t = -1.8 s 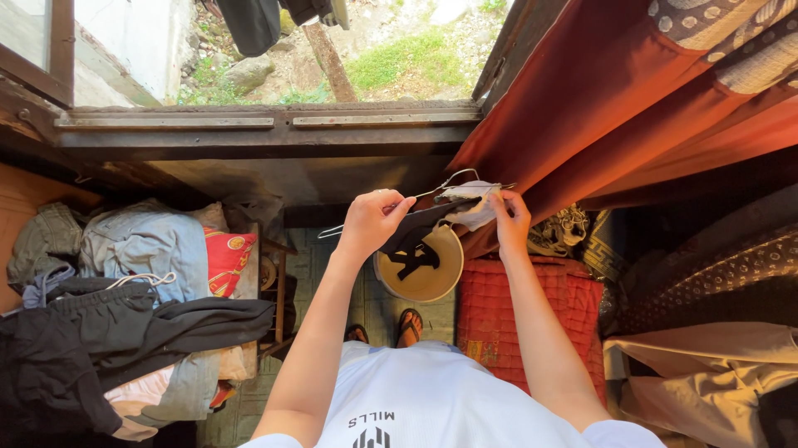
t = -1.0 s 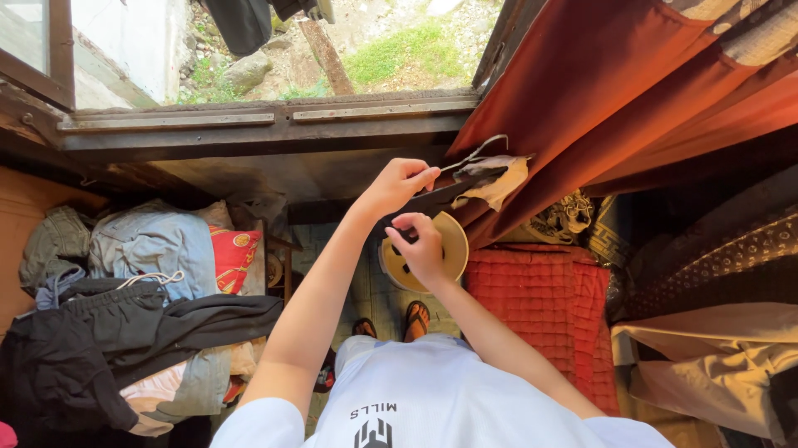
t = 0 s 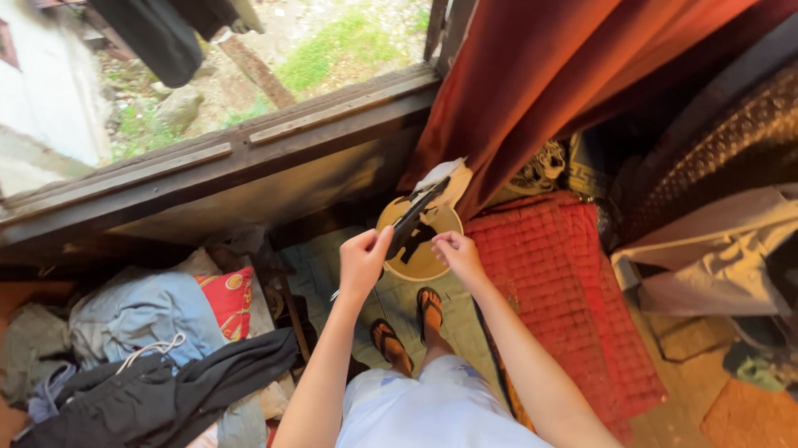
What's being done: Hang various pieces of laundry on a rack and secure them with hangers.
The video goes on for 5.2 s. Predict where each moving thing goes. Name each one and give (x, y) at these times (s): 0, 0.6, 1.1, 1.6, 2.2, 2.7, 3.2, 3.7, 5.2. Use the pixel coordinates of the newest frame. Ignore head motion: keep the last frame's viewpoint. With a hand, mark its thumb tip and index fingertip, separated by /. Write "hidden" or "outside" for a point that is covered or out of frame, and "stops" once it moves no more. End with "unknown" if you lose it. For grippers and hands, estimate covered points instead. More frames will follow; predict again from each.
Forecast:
wire hanger with black and beige garments: (418, 212) (417, 222) (422, 214) (408, 208) (406, 205) (412, 204) (345, 154) outside outside
black fabric belt: (418, 239) (418, 239) (418, 239) (417, 226) (423, 240) (449, 240) (431, 120) outside outside
left hand: (389, 230)/(381, 251) (382, 236)/(372, 256) (398, 227)/(396, 234) (391, 219)/(393, 219) (392, 219)/(393, 229) (384, 226)/(384, 251) (194, 34)/(220, 102) outside outside
right hand: (438, 241)/(434, 240) (454, 239)/(447, 239) (431, 240)/(439, 237) (405, 232)/(415, 224) (422, 238)/(421, 235) (459, 241)/(456, 240) (461, 118)/(420, 101) outside outside

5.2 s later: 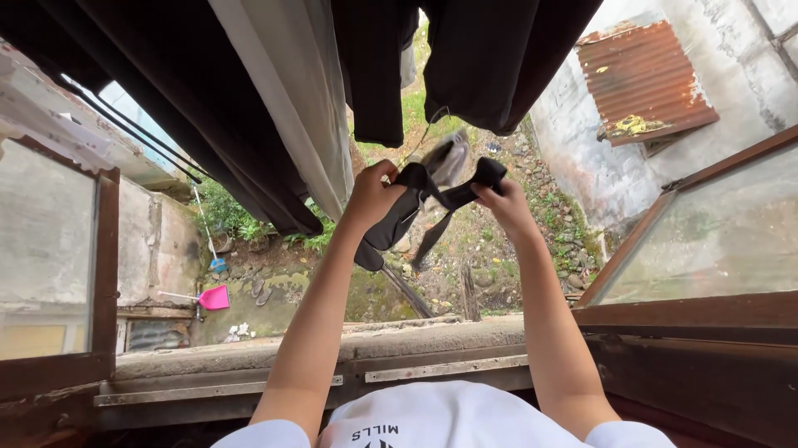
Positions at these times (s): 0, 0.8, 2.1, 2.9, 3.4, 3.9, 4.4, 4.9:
wire hanger with black and beige garments: (409, 199) (401, 209) (440, 216) (425, 221) (432, 216) (433, 217) (433, 202) (418, 155)
black fabric belt: (449, 199) (435, 193) (417, 184) (413, 197) (406, 193) (407, 184) (429, 191) (409, 210)
left hand: (403, 190)/(393, 186) (392, 194)/(378, 193) (432, 215)/(435, 214) (383, 180)/(378, 169) (359, 191)/(350, 194) (363, 212)/(359, 206) (451, 216)/(449, 225) (409, 191)/(411, 212)
right hand: (474, 189)/(471, 188) (456, 173)/(451, 163) (425, 176)/(416, 179) (449, 173)/(436, 179) (454, 168)/(440, 173) (458, 166)/(442, 169) (436, 173)/(433, 171) (422, 176)/(408, 191)

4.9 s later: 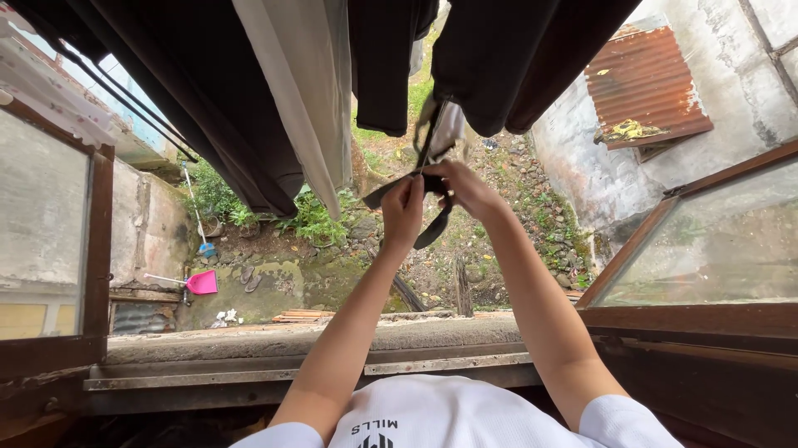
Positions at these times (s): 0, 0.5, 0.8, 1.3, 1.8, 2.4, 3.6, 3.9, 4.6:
wire hanger with black and beige garments: (430, 143) (422, 145) (431, 159) (442, 164) (438, 162) (440, 163) (433, 173) (423, 180) (344, 176)
black fabric belt: (418, 199) (394, 238) (387, 252) (391, 243) (389, 251) (384, 247) (384, 254) (379, 260) (358, 238)
left hand: (419, 180)/(420, 201) (409, 157)/(407, 180) (414, 160)/(409, 184) (422, 164)/(411, 187) (420, 166)/(415, 190) (416, 163)/(413, 186) (412, 163)/(406, 189) (404, 173)/(399, 198) (360, 203)/(379, 193)
right hand: (433, 165)/(417, 180) (391, 214)/(391, 209) (386, 223)/(385, 224) (395, 212)/(394, 212) (399, 214)/(404, 218) (386, 220)/(390, 192) (384, 231)/(387, 216) (423, 211)/(423, 188) (369, 188)/(356, 187)

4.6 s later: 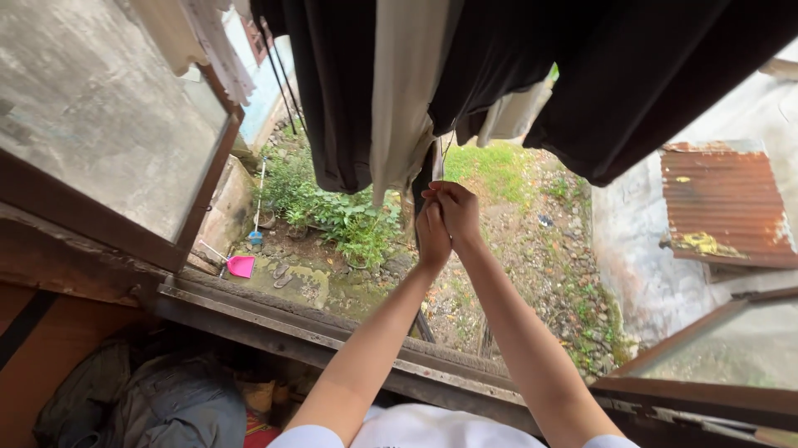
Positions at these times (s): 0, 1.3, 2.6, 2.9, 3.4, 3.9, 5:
wire hanger with black and beige garments: (425, 174) (457, 235) outside outside outside outside outside
black fabric belt: (419, 230) (492, 280) (240, 22) (262, 10) (249, 22) (205, 21) outside
left hand: (432, 198)/(449, 197) (414, 60)/(396, 52) outside outside outside outside outside
right hand: (442, 191)/(431, 187) (502, 193)/(491, 195) outside outside outside outside outside

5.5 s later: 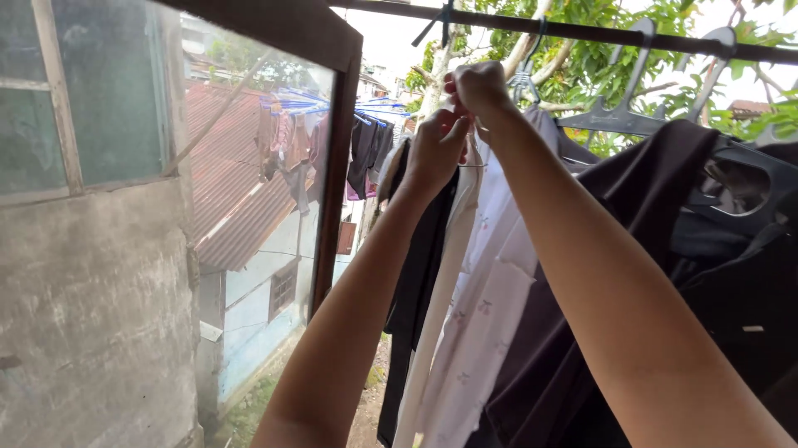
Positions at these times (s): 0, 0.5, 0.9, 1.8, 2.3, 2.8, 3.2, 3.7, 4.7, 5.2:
wire hanger with black and beige garments: (420, 230) (400, 249) (380, 245) hidden hidden hidden hidden hidden hidden hidden
black fabric belt: (397, 361) (386, 404) (359, 402) hidden hidden hidden hidden hidden hidden hidden
left hand: (467, 115)/(469, 124) (439, 111)/(437, 133) (393, 77)/(410, 125) outside outside outside outside outside outside outside
right hand: (460, 77)/(447, 83) (529, 98)/(567, 66) (670, 116)/(674, 100) outside outside outside outside outside outside outside

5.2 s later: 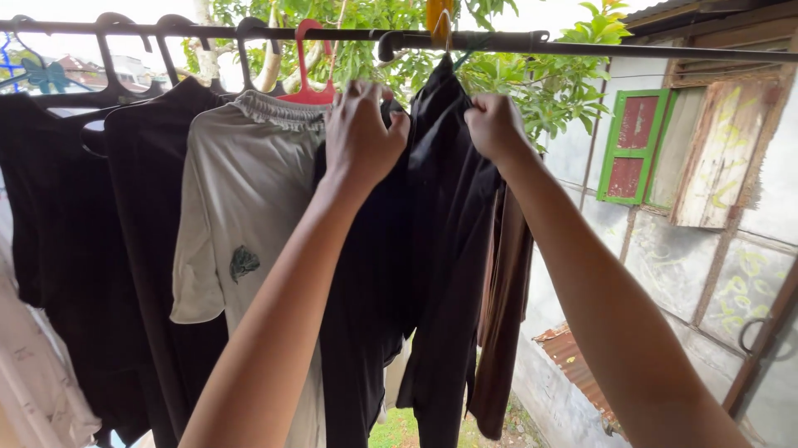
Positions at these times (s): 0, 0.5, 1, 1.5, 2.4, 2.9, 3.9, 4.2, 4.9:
black long-sleeved shirt: (451, 249) (512, 249) (491, 242) (487, 255) stops
black crew-neck top: (364, 274) (361, 247) (388, 244) (363, 261) (393, 271) (374, 271) (343, 313) stops
light gray clothes on pink hanger: (256, 230) (256, 230) (256, 230) (256, 230) (256, 230) (295, 269) (332, 270) (333, 263) (392, 258)
dark brown elastic-waist trousers: (147, 249) (147, 249) (147, 249) (147, 249) (150, 242) (196, 238) (255, 265) (260, 292) (283, 280)
left hand: (398, 115)/(384, 94) (456, 146)/(440, 120) (409, 115)/(390, 91) (376, 133)/(346, 136) (265, 84)/(250, 69) (322, 112)/(311, 96) (354, 152)/(317, 100) (267, 75)/(196, 37) (288, 102)/(275, 101)
right hand: (469, 112)/(471, 124) (520, 89)/(525, 100) (491, 92)/(505, 84) (512, 106)/(535, 109) (401, 109)/(391, 115) (437, 116)/(426, 115) (353, 66)/(377, 90) (330, 104)/(334, 117) (398, 112)/(411, 121)

